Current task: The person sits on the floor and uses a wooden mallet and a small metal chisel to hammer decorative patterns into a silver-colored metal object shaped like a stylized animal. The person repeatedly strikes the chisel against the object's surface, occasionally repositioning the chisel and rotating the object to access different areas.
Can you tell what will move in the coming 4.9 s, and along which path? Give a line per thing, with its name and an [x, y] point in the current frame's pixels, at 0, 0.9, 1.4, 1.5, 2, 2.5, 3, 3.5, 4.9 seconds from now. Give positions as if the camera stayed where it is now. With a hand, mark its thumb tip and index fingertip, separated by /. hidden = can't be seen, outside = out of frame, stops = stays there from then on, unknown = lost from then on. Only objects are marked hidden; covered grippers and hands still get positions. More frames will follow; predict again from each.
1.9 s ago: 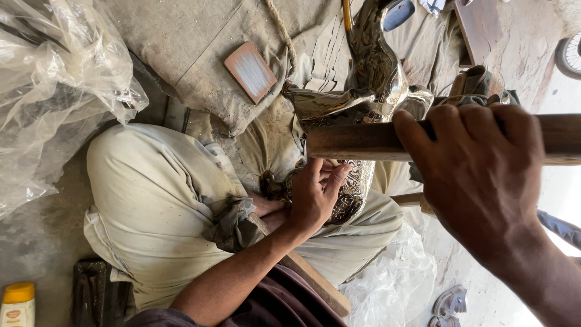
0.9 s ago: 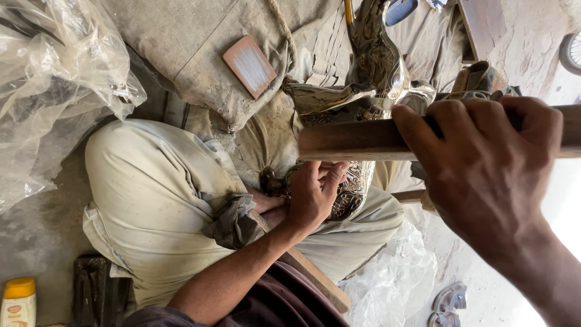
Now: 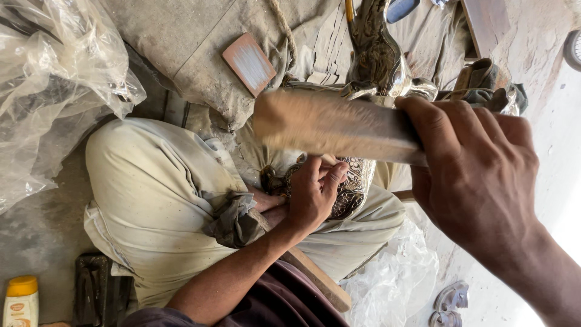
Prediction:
wooden mallet bat: [399, 134] [425, 139] [454, 144] [440, 143] [451, 142] [394, 157] [438, 149] [390, 154] [391, 230]
small metal chisel: [327, 162] [327, 167] hidden hidden hidden hidden hidden [301, 175] [264, 194]
left hand: [343, 166]/[338, 162] [344, 172]/[340, 163] [341, 172]/[339, 167] [341, 173]/[339, 167] [343, 174]/[340, 171] [335, 179]/[338, 174] [326, 182]/[323, 172] [322, 181]/[317, 175] [276, 198]/[265, 188]
right hand: [410, 131]/[407, 106] [412, 136]/[405, 120] [413, 134]/[399, 113] [410, 134]/[393, 118] [412, 135]/[398, 123] [396, 151]/[373, 126] [379, 155]/[373, 135] [372, 150]/[378, 128] [377, 235]/[379, 233]

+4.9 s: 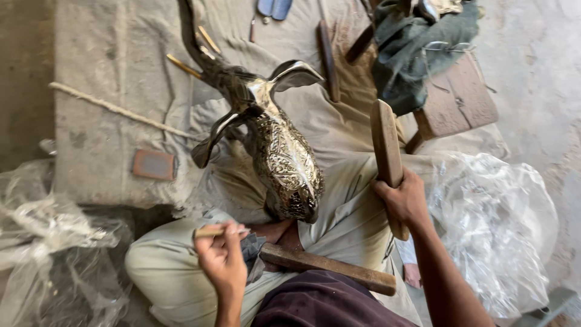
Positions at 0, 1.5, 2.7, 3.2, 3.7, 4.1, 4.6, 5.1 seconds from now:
wooden mallet bat: [390, 168] [308, 72] [344, 84] [361, 72] [356, 58] [378, 107] [400, 149] [372, 96]
small metal chisel: [221, 233] [197, 145] [191, 129] [250, 202] [247, 202] [218, 186] [274, 120] [276, 124]
engraved silver deer head: [275, 136] [272, 147] [262, 125] [272, 127] [264, 126] [258, 127] stops
left hand: [231, 229]/[220, 228] [203, 154]/[189, 145] [199, 136]/[187, 130] [259, 207]/[261, 197] [254, 213]/[244, 199] [235, 188]/[228, 185] [285, 126]/[273, 110] [288, 129]/[278, 115]
right hand: [377, 183]/[386, 178] [324, 102]/[331, 77] [332, 104]/[318, 90] [339, 82]/[326, 77] [331, 83]/[323, 73] [355, 129]/[361, 119] [382, 170]/[393, 152] [360, 99]/[354, 76]

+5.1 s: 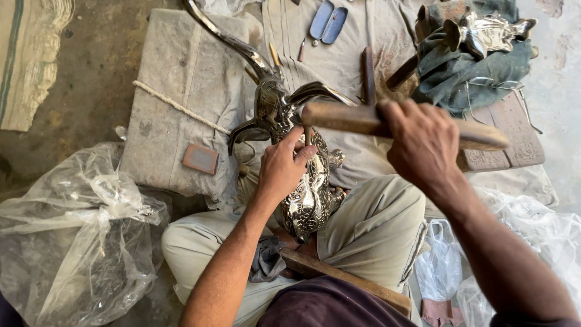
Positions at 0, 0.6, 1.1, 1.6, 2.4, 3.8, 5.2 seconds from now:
wooden mallet bat: [404, 125] [396, 117] [417, 123] [397, 114] [398, 124] [398, 119] [399, 137]
small metal chisel: [308, 141] [312, 139] [314, 138] [320, 136] [319, 139] [326, 144] [322, 148]
left hand: [317, 146]/[311, 132] [321, 147]/[312, 132] [323, 147]/[314, 131] [326, 147]/[321, 130] [326, 150]/[319, 136] [328, 155]/[326, 143] [325, 158]/[322, 147]
right hand: [391, 126]/[389, 104] [402, 129]/[390, 103] [403, 124]/[398, 107] [401, 132]/[396, 112] [408, 140]/[398, 119] [412, 147]/[408, 123] [409, 155]/[401, 129]

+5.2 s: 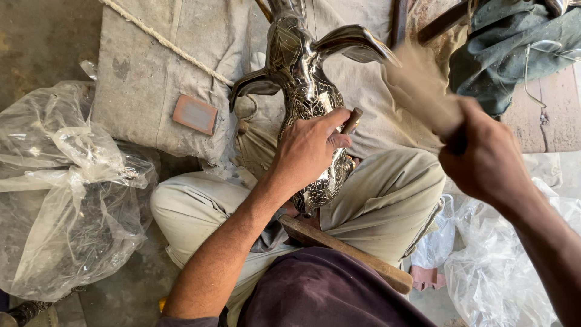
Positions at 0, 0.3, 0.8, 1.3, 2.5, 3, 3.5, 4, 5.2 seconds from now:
wooden mallet bat: [445, 118] [462, 131] [450, 134] [451, 125] [445, 142] [447, 180] [447, 173] [451, 165] [421, 202]
small metal chisel: [349, 125] [351, 127] [352, 131] [354, 132] [354, 142] [357, 145] [358, 148] [358, 150] [357, 164]
left hand: [351, 138]/[349, 125] [353, 139]/[354, 123] [352, 142]/[354, 130] [354, 146]/[357, 131] [352, 150]/[358, 138] [358, 159]/[359, 143] [358, 159]/[359, 145] [355, 161]/[365, 143] [342, 161]/[367, 152]
right hand: [454, 143]/[449, 109] [452, 137]/[454, 104] [449, 153]/[448, 123] [440, 157]/[444, 134] [431, 176]/[442, 146] [444, 184]/[448, 162] [438, 192]/[451, 162] [423, 200]/[439, 170] [412, 220]/[434, 194]

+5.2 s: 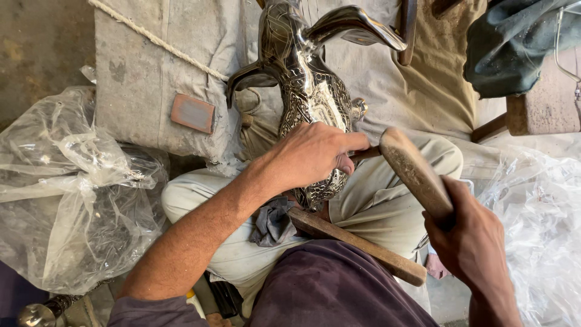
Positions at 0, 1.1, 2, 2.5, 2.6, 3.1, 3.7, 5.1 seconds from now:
wooden mallet bat: [431, 193] [456, 205] [450, 211] [477, 208] [502, 220] hidden hidden hidden
small metal chisel: [360, 155] [361, 162] [349, 127] [208, 160] [187, 155] [170, 182] [189, 146] [241, 204]
engraved silver deer head: [310, 94] [310, 94] [310, 94] [310, 94] [310, 94] [310, 94] [325, 79] [335, 79]
left hand: [344, 153]/[370, 143] [345, 162]/[370, 153] [334, 140]/[353, 130] [220, 164]/[212, 156] [198, 162]/[191, 155] [172, 162]/[174, 166] [190, 134]/[203, 134] [244, 198]/[233, 193]
right hand: [422, 213]/[445, 184] [408, 227]/[435, 202] [415, 226]/[438, 211] [445, 221]/[470, 214] [454, 219]/[477, 213] [462, 156]/[485, 142] outside outside

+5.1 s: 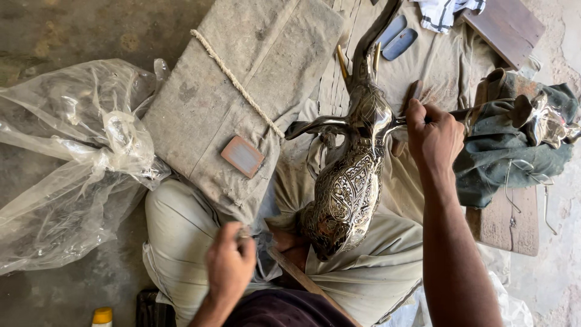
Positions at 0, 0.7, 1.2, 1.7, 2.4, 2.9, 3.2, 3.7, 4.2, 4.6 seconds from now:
wooden mallet bat: hidden hidden hidden hidden hidden hidden hidden [422, 321] [469, 273] [534, 227]
small metal chisel: [242, 236] [284, 192] [314, 161] [303, 192] [289, 235] [286, 241] [301, 232] [378, 187] [406, 180] [408, 179]
left hand: [248, 231]/[239, 222] [370, 165]/[337, 147] [324, 159]/[321, 170] [318, 252]/[309, 217] [307, 247]/[294, 222] [294, 246]/[290, 232] [312, 242]/[302, 232] [380, 203]/[370, 191] [406, 198]/[404, 178] [408, 196]/[403, 178]
right hand: [418, 104]/[415, 109] [416, 101]/[411, 116] [417, 98]/[413, 113] [425, 99]/[417, 112] [422, 137]/[461, 121] [420, 300]/[422, 302] [369, 318]/[381, 316] outside [446, 297]/[466, 285] [487, 252]/[503, 236]

